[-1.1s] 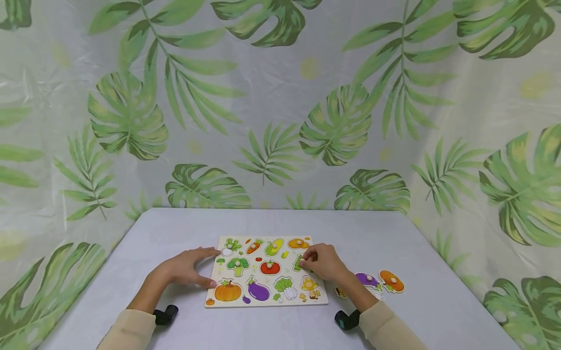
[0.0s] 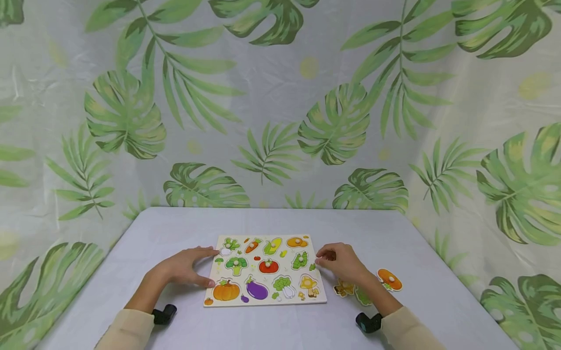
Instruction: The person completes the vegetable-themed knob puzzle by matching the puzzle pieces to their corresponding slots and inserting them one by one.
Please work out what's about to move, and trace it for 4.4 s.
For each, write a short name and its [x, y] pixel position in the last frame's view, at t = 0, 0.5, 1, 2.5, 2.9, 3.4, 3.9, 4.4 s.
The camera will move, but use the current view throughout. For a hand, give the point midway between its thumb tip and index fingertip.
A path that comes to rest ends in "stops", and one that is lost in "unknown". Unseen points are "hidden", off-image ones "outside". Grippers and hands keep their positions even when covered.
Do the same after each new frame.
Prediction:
orange pumpkin puzzle piece: [390, 279] hidden hidden [389, 280] [390, 279] [388, 273] [363, 262] [327, 260]
right hand: [319, 259] [345, 258] [367, 265] [392, 278] [392, 277] [389, 271] [364, 261] [329, 258]

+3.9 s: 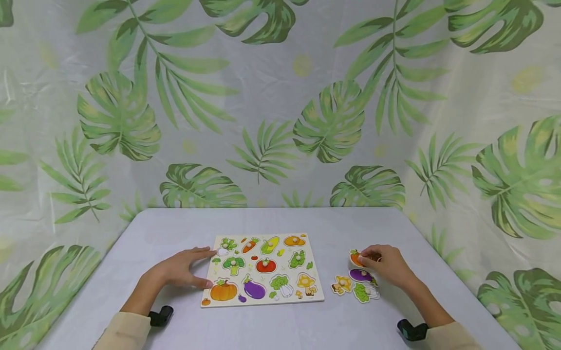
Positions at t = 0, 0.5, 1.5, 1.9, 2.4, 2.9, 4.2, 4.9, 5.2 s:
orange pumpkin puzzle piece: [360, 260] [324, 258] [258, 272] [242, 278] [224, 288] stops
right hand: [361, 258] [326, 256] [262, 271] [246, 277] [229, 285] [225, 290] [226, 290] [226, 289] [233, 285]

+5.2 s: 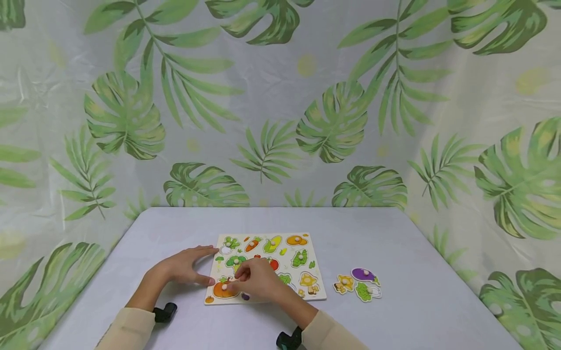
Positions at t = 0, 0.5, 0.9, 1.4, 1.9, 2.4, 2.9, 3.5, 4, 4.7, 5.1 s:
purple eggplant puzzle piece: [364, 275] [364, 275] [364, 275] [364, 275] [364, 275] [364, 275] [364, 274] [364, 271] [347, 264] [313, 267] [291, 270]
right hand: [237, 282] [259, 268] [283, 260] [320, 257] [353, 260] [361, 267] [366, 272] [364, 265] [346, 260] [313, 266] [292, 269]

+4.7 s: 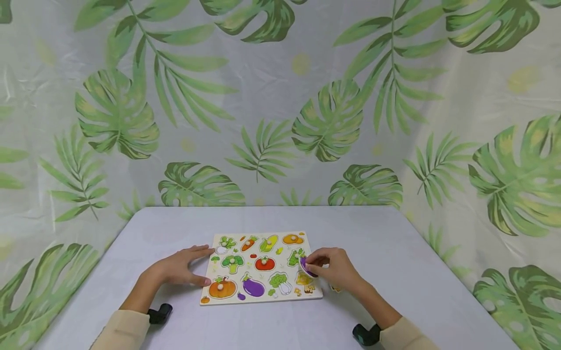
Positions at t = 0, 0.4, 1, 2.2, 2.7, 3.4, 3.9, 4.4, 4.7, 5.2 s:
purple eggplant puzzle piece: [309, 266] [287, 270] [262, 280] [252, 285] stops
right hand: [309, 265] [288, 269] [262, 280] [252, 285] [251, 285] [262, 276] [283, 265] [308, 263] [325, 266] [347, 274]

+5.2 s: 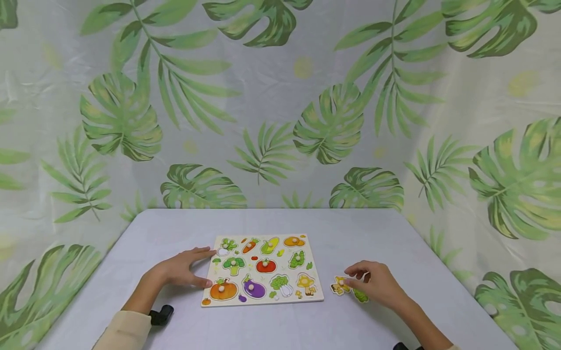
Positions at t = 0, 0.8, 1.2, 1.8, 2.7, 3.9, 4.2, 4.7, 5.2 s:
green and white cabbage puzzle piece: [363, 294] [363, 294] [365, 293] [364, 291] [345, 276] [302, 270] [291, 273] [284, 281] [281, 285]
right hand: [348, 276] [363, 288] [367, 289] [367, 287] [348, 275] [305, 273] [296, 275] [288, 282] [285, 285]

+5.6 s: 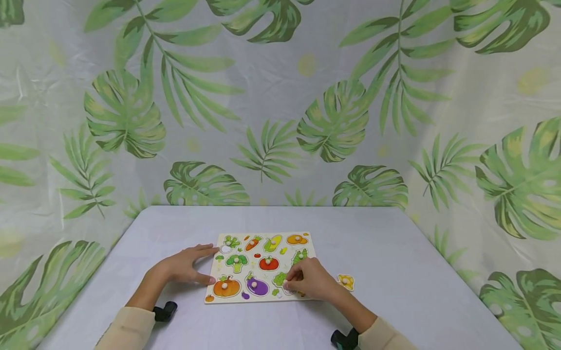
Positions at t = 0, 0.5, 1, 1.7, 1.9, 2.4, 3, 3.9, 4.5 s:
right hand: [288, 284] [289, 284] [293, 277] [314, 270] [320, 271] [335, 273] [348, 284] [347, 279] [345, 274]

